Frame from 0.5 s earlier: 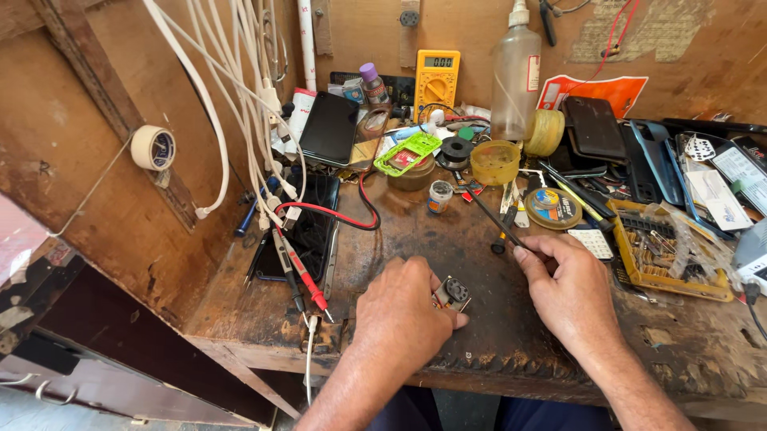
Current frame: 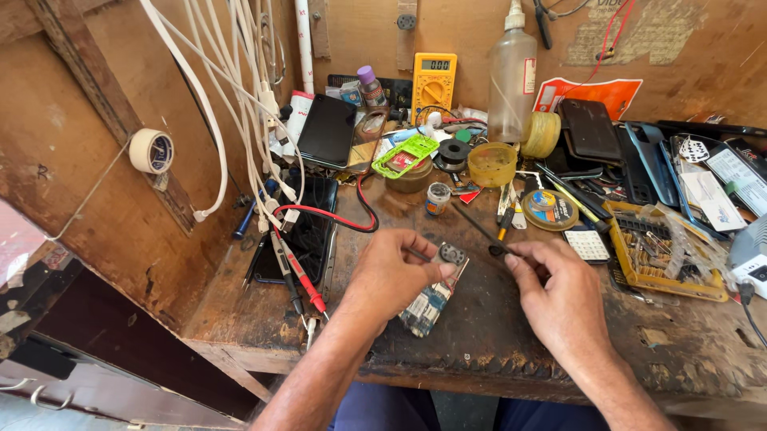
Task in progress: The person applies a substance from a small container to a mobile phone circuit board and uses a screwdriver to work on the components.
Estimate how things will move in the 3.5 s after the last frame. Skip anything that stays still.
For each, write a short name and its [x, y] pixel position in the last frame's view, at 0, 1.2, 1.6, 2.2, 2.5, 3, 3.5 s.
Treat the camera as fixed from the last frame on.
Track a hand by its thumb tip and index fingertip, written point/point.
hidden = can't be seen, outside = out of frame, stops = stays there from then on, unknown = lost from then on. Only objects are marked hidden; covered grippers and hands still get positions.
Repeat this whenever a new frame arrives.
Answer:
mobile phone circuit board: [433, 295] [431, 274] [441, 261] [441, 261] [439, 261] [455, 236] [455, 235]
thin dark metal file: [483, 230] [469, 254] [478, 258] [481, 256] stops
left hand: [451, 269]/[434, 256] [419, 302]/[402, 253] [431, 288]/[414, 238] [436, 287]/[415, 236] [436, 288]/[410, 228] [455, 258]/[426, 197] [454, 264]/[428, 205]
right hand: [511, 264]/[513, 253] [499, 276]/[502, 266] [503, 273]/[507, 261] [508, 271]/[510, 257] stops

